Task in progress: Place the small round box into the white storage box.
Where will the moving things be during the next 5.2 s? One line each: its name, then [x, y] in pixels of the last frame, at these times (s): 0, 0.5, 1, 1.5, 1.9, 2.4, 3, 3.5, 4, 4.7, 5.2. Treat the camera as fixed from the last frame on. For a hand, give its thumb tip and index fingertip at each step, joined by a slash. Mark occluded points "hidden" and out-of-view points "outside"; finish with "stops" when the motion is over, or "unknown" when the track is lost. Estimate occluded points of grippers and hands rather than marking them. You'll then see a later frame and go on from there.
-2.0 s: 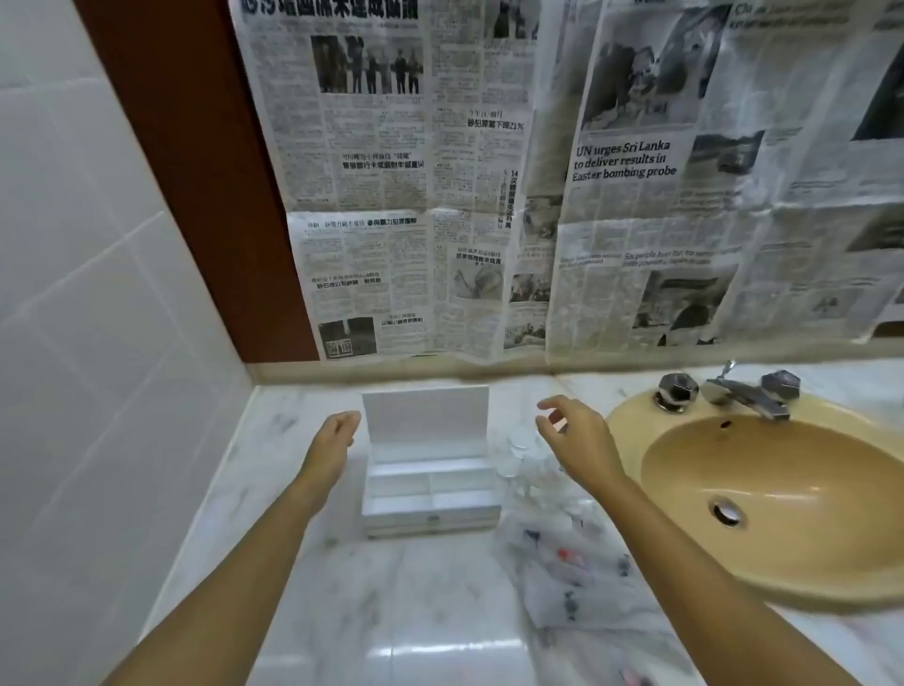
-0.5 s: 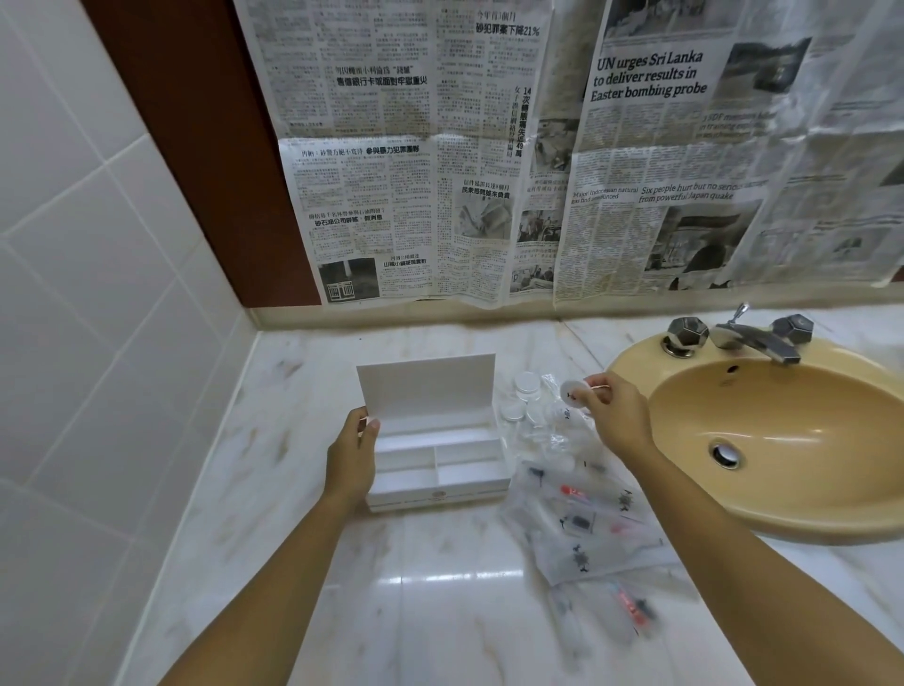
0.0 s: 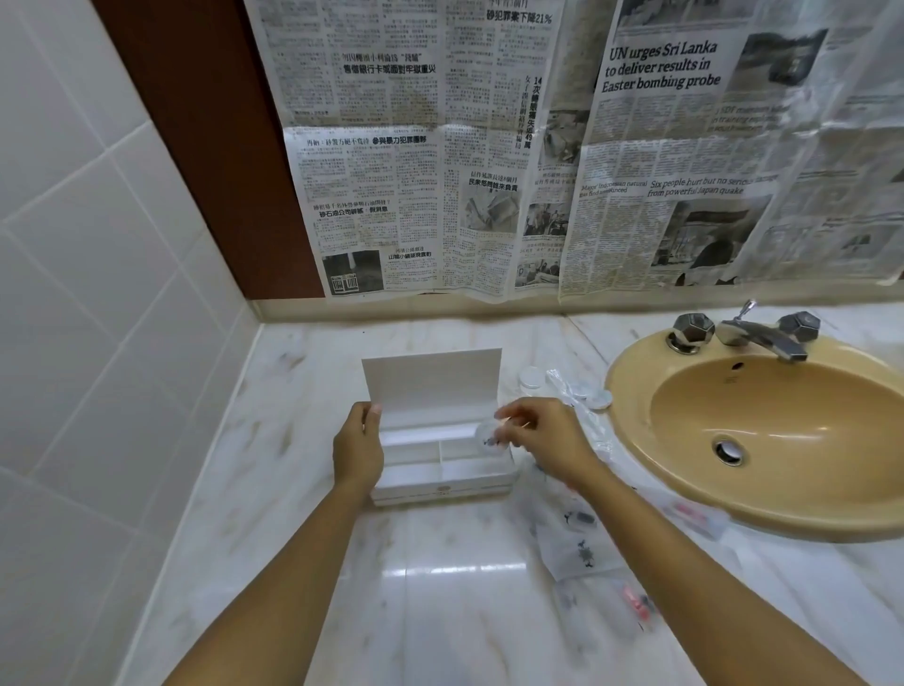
small round white box: [489, 434] [461, 469] stops
small round white box: hidden [566, 410] [564, 411] [563, 411] [562, 398] [500, 438] [489, 467] [489, 467] [489, 467] [489, 467] hidden
small round white box: [543, 408] [543, 408] [543, 408] [543, 408] [543, 408] [543, 408] [543, 408] [543, 408] [543, 408] [541, 380] [491, 461]
right hand: [500, 433]/[499, 425] [474, 452]/[463, 448] [485, 426]/[469, 425] [560, 406]/[572, 399] [569, 388]/[571, 388] [499, 428]/[497, 424] [493, 442]/[491, 442] [558, 404]/[552, 383] [561, 411]/[559, 393] [548, 371]/[547, 367] [487, 463]/[487, 454]

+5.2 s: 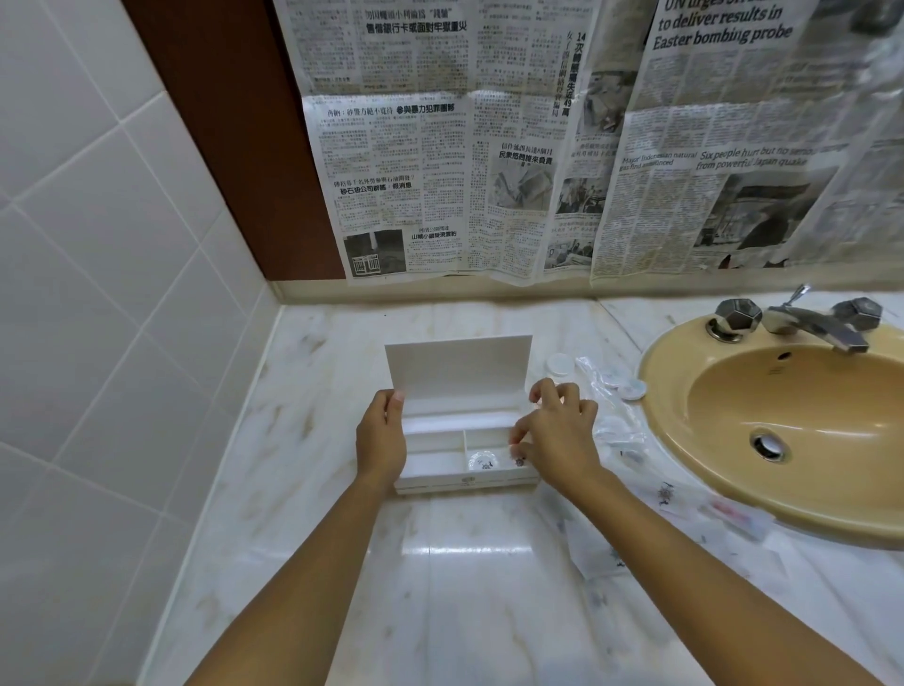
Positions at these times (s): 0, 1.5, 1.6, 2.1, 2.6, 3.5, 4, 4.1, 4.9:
small round white box: hidden [585, 381] [586, 370] [500, 438] [483, 459] stops
small round white box: [544, 393] [544, 393] [544, 393] [544, 393] [544, 393] [546, 393] [557, 390] [555, 395] [497, 444]
right hand: [514, 454]/[514, 445] [588, 385]/[592, 392] [597, 375]/[597, 383] [513, 428]/[509, 429] [502, 447]/[501, 450] [537, 400]/[552, 381] [558, 388]/[558, 378] [566, 388]/[563, 383] [505, 432]/[500, 433]

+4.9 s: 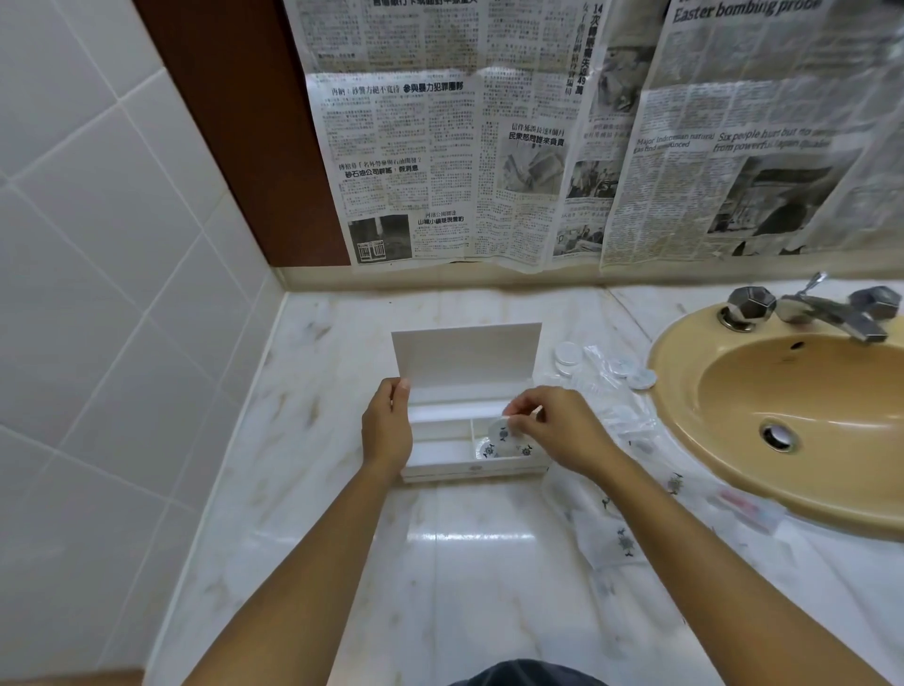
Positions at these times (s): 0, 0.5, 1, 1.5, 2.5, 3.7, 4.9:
small round white box: [504, 433] [514, 441] [523, 448] stops
small round white box: [568, 354] [568, 354] [571, 354] [574, 342] [492, 446] [490, 448] hidden
small round white box: [641, 379] [641, 379] [641, 379] [641, 379] [641, 379] [638, 377] [489, 445]
right hand: [513, 421]/[507, 422] [512, 423]/[507, 437] [569, 355]/[575, 343] [572, 339]/[572, 342] [507, 433]/[503, 436] [646, 374]/[634, 351] [568, 365]/[561, 366]

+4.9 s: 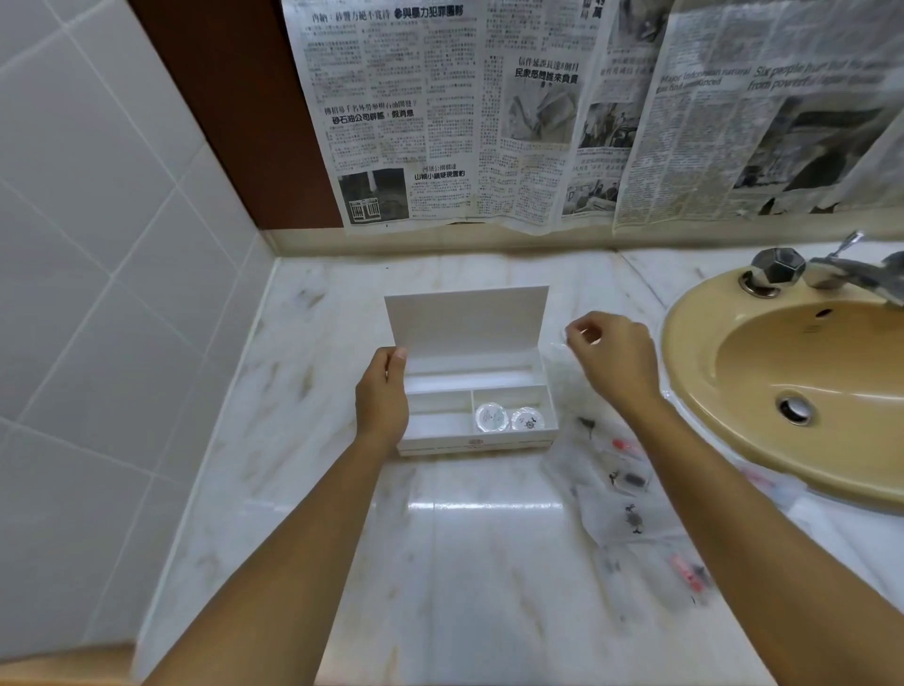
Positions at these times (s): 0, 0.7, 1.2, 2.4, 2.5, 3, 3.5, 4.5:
small round white box: hidden [639, 328] [503, 402] [526, 419] stops
small clear swab packet: hidden hidden hidden [586, 383] [585, 368] [479, 363] [434, 419] [429, 427]
right hand: [577, 332]/[569, 334] [653, 325]/[643, 314] [507, 394]/[507, 390] [591, 378]/[594, 379] [595, 365]/[596, 366] [484, 369]/[484, 363] [452, 406]/[428, 404] [596, 388]/[594, 390]

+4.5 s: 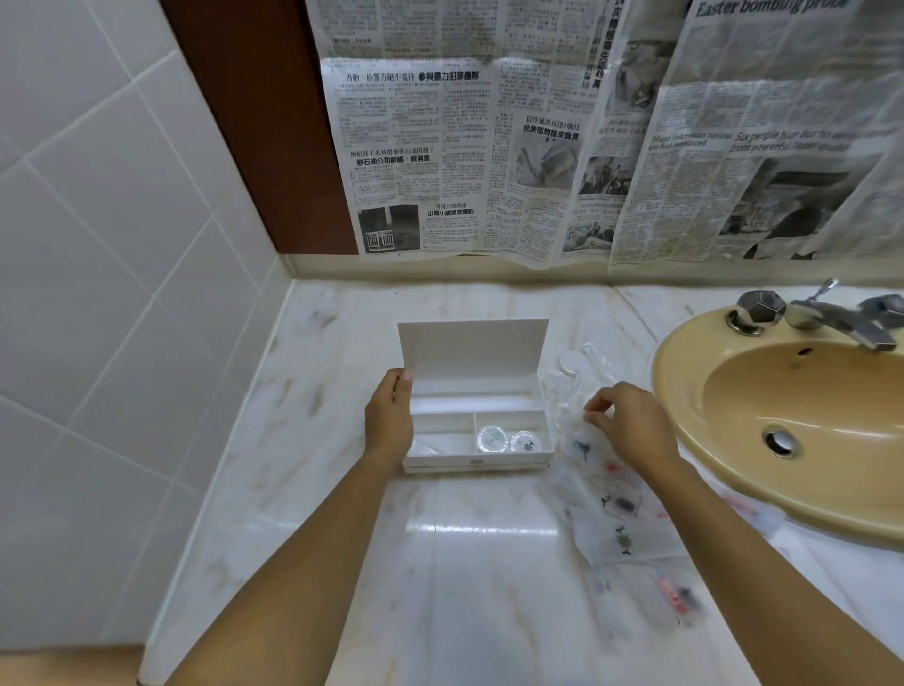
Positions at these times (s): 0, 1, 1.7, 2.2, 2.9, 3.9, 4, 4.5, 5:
small clear swab packet: [583, 417] [507, 389] [443, 439] [443, 439] hidden hidden hidden hidden hidden
small clear swab packet: hidden hidden hidden [597, 432] [458, 417] [444, 441] [444, 441] [444, 441] hidden
small clear swab packet: hidden hidden hidden hidden hidden hidden [583, 426] [586, 396] [446, 430]
right hand: [590, 415]/[589, 416] [510, 389]/[512, 383] [494, 403]/[487, 400] [609, 435]/[605, 438] [473, 413]/[470, 416] [590, 418]/[605, 415] [585, 424]/[603, 423] [600, 399]/[597, 401] [462, 422]/[455, 427]

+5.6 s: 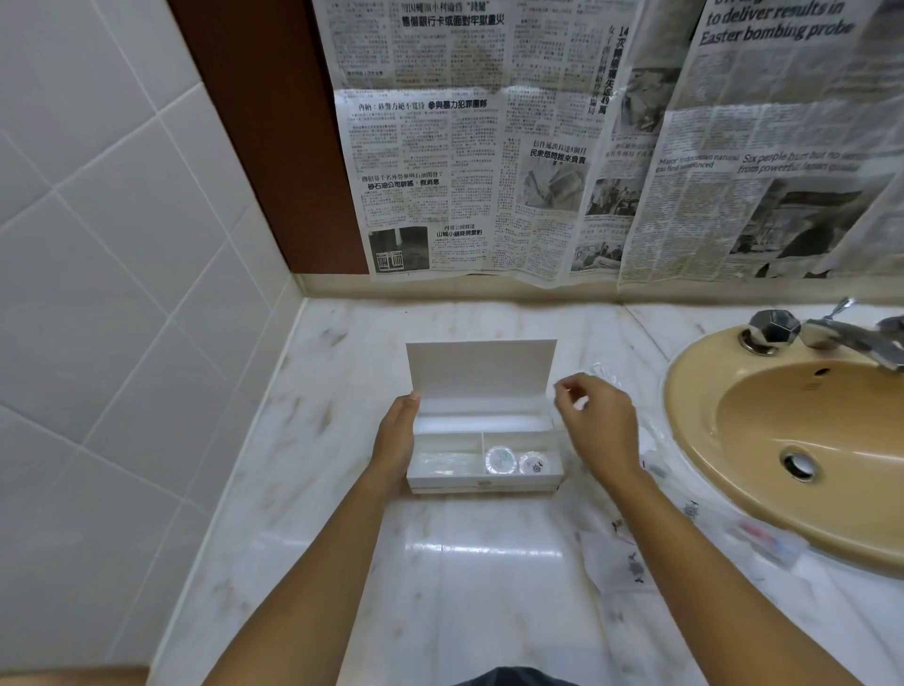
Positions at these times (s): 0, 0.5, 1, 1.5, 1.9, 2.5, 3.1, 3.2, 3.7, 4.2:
small clear swab packet: hidden [567, 415] [591, 375] [487, 428] [449, 458] [450, 463] hidden hidden hidden hidden
small clear swab packet: hidden hidden hidden hidden hidden hidden [610, 382] [612, 373] [460, 455] [452, 462]
right hand: [565, 391]/[558, 392] [569, 422]/[572, 417] [606, 390]/[600, 382] [509, 429]/[502, 426] [464, 452]/[456, 453] [571, 416]/[582, 406] [622, 392]/[619, 381] [619, 377]/[617, 364] [474, 451]/[469, 453] [500, 425]/[496, 440]

